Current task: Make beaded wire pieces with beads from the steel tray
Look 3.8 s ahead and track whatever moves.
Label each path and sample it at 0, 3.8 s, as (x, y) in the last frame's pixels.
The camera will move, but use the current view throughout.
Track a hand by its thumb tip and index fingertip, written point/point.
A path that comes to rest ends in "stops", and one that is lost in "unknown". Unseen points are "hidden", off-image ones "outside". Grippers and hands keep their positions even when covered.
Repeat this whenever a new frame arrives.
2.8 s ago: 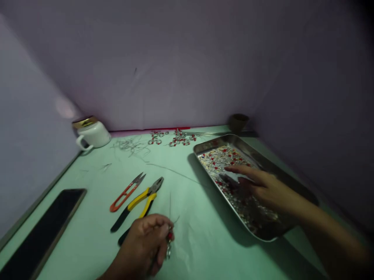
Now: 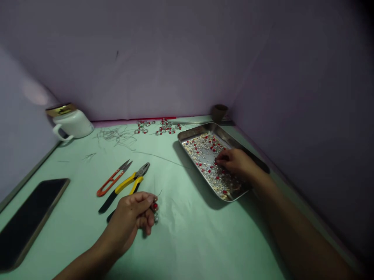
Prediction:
right hand: (217, 162)/(215, 163) (213, 175)/(207, 177)

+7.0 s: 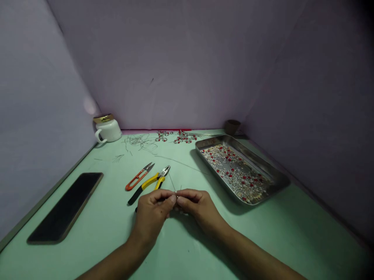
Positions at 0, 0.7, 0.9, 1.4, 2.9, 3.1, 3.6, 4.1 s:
wire piece with red and silver beads: (176, 201) (174, 200) (176, 203) (175, 201) (177, 209) (175, 207) (177, 205) (178, 215)
left hand: (177, 195)/(177, 199) (174, 193)/(172, 202) (174, 195)/(172, 203) (169, 195)/(174, 202) (169, 200)/(174, 202) (169, 198)/(172, 201) (173, 196)/(172, 207) (175, 202)/(171, 210)
right hand: (175, 200)/(172, 196) (174, 203)/(171, 193) (174, 200)/(173, 198) (171, 200)/(173, 204) (176, 207)/(174, 211) (173, 204)/(174, 207) (175, 200)/(176, 205) (175, 211)/(177, 215)

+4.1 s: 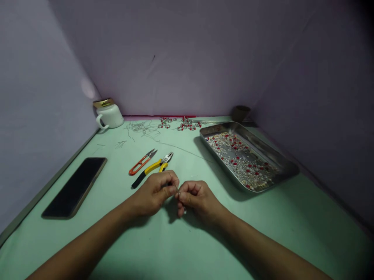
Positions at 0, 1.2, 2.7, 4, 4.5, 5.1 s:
wire piece with red and silver beads: (181, 198) (180, 198) (179, 195) (182, 193) (180, 190) (176, 187)
left hand: (178, 186)/(174, 194) (170, 174)/(171, 179) (179, 184)/(175, 190) (180, 189)/(176, 194) (181, 188)/(177, 195) (176, 181)/(173, 187)
right hand: (178, 195)/(179, 199) (176, 198)/(178, 199) (176, 194)/(178, 197) (181, 193)/(181, 196) (180, 188)/(181, 191) (175, 191)/(175, 186)

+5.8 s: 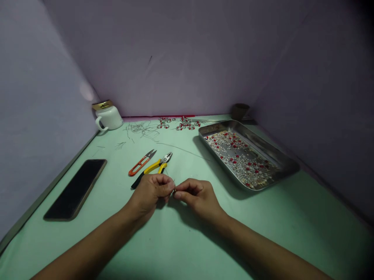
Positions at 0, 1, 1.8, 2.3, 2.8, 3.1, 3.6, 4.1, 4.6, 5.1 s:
wire piece with red and silver beads: (173, 191) (177, 177) (179, 193) (176, 191) (176, 188) (177, 188) (177, 191) (178, 193) (177, 199) (174, 198)
left hand: (178, 185)/(172, 192) (169, 175)/(169, 175) (171, 185)/(174, 189) (168, 184)/(170, 189) (178, 185)/(177, 191) (177, 186)/(176, 189) (176, 185)/(175, 189) (173, 186)/(177, 193) (170, 193)/(180, 196) (172, 190)/(174, 199)
right hand: (173, 195)/(175, 193) (188, 177)/(183, 177) (195, 188)/(187, 190) (192, 189)/(183, 190) (174, 193)/(179, 189) (176, 190)/(178, 187) (177, 191)/(175, 192) (175, 194)/(175, 194) (176, 202)/(176, 205) (175, 201)/(171, 204)

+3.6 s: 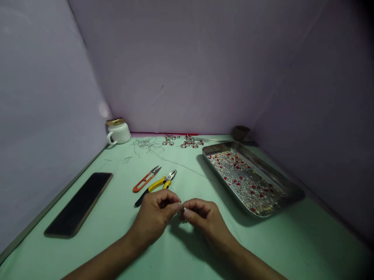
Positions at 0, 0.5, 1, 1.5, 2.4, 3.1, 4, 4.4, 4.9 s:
wire piece with red and silver beads: (183, 212) (183, 215) (183, 221) (179, 219) (186, 224) (181, 215) (196, 250) (184, 219) (185, 215)
left hand: (182, 205)/(181, 209) (179, 206)/(183, 215) (176, 214)/(186, 217) (178, 211)/(179, 220) (175, 212)/(183, 216) (174, 200)/(178, 194) (191, 233)/(193, 233) (183, 214)/(176, 221) (183, 212)/(181, 214)
right hand: (183, 212)/(180, 212) (181, 215)/(180, 215) (181, 224)/(182, 228) (180, 223)/(176, 226) (180, 217)/(180, 222) (182, 218)/(179, 220) (197, 238)/(189, 241) (184, 224)/(184, 228) (187, 216)/(183, 219)

